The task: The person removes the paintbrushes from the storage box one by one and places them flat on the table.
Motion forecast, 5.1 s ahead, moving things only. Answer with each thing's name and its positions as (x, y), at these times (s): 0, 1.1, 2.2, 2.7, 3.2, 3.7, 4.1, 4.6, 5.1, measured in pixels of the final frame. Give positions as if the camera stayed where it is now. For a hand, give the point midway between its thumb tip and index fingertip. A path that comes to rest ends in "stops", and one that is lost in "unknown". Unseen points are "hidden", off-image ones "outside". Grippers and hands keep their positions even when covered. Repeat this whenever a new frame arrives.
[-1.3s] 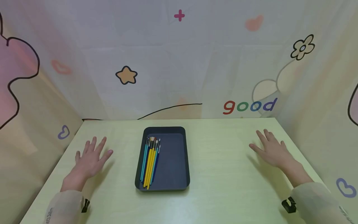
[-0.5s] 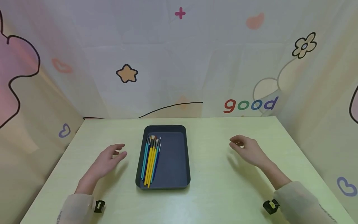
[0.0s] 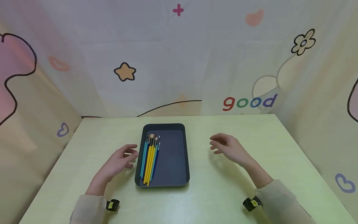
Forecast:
teal paintbrush: (154, 159) (154, 159) (150, 158) (146, 158) (149, 156) (153, 153) (160, 150) (167, 148) (183, 146)
navy paintbrush with white tip: (156, 157) (156, 157) (151, 155) (150, 157) (149, 158) stops
right hand: (210, 140) (171, 148) (155, 149) (150, 150) (152, 150) (156, 147) (162, 145) (169, 143) (183, 142)

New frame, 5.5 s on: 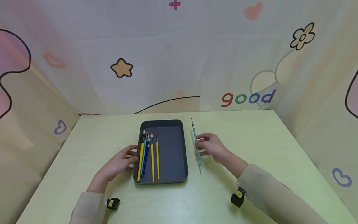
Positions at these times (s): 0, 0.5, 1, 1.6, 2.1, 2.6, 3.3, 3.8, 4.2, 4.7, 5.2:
teal paintbrush: (197, 144) (214, 145) (225, 146) (235, 150) stops
medium yellow paintbrush: (153, 159) (153, 159) (153, 159) (153, 159) (153, 159) (153, 159) (153, 159) (153, 159) (153, 159) (151, 158) (143, 158)
thin yellow paintbrush: (158, 157) (158, 157) (158, 157) (158, 157) (158, 157) (158, 157) (158, 157) (158, 157) (158, 157) (153, 156) (144, 156)
right hand: (196, 139) (212, 140) (223, 141) (231, 144) (233, 145) (230, 139) (201, 138) (181, 139) (168, 147) (158, 148) (150, 149)

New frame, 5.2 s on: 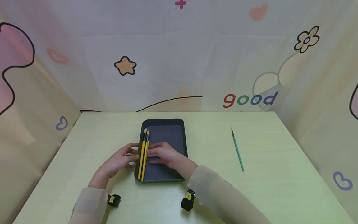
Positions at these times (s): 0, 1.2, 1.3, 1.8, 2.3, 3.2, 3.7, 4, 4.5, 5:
medium yellow paintbrush: (145, 156) (147, 155) (148, 155) (153, 153) (160, 151) (183, 150) (201, 151) (210, 150) (220, 150) (226, 152)
right hand: (152, 147) (152, 147) (152, 147) (156, 145) (162, 143) (183, 141) (200, 141) (208, 142) (217, 141) (222, 144)

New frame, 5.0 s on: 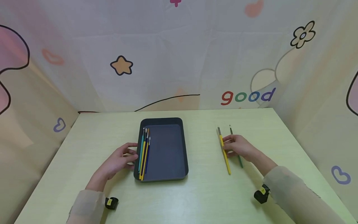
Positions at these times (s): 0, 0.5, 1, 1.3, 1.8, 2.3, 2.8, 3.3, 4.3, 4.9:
right hand: (221, 142) (223, 142) (227, 139) (226, 140) (226, 140) (213, 134) (193, 134) (177, 139) (152, 148) (148, 149)

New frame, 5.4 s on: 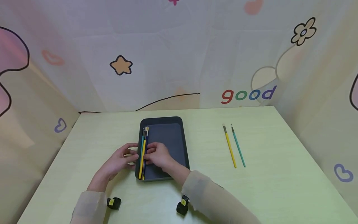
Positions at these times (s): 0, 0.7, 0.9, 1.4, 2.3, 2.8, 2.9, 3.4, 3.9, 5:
navy paintbrush with golden tip: (145, 153) (151, 151) (155, 149) (164, 148) (194, 147) (212, 146) (212, 145) (217, 144) (220, 145) (221, 146)
right hand: (149, 149) (154, 147) (157, 146) (167, 146) (195, 146) (210, 144) (212, 143) (216, 142) (219, 144) (220, 142)

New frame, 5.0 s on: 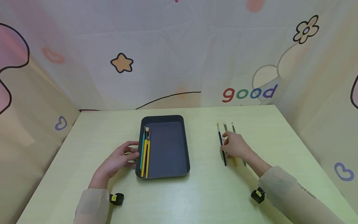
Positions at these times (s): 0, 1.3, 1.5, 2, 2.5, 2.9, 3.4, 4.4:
wide yellow paintbrush: (145, 152) (145, 152) (145, 152) (144, 152) (144, 151) (143, 149) (144, 150) (157, 148)
right hand: (221, 141) (158, 146) (155, 148) (152, 147) (147, 148) (147, 147) (147, 147) (160, 144)

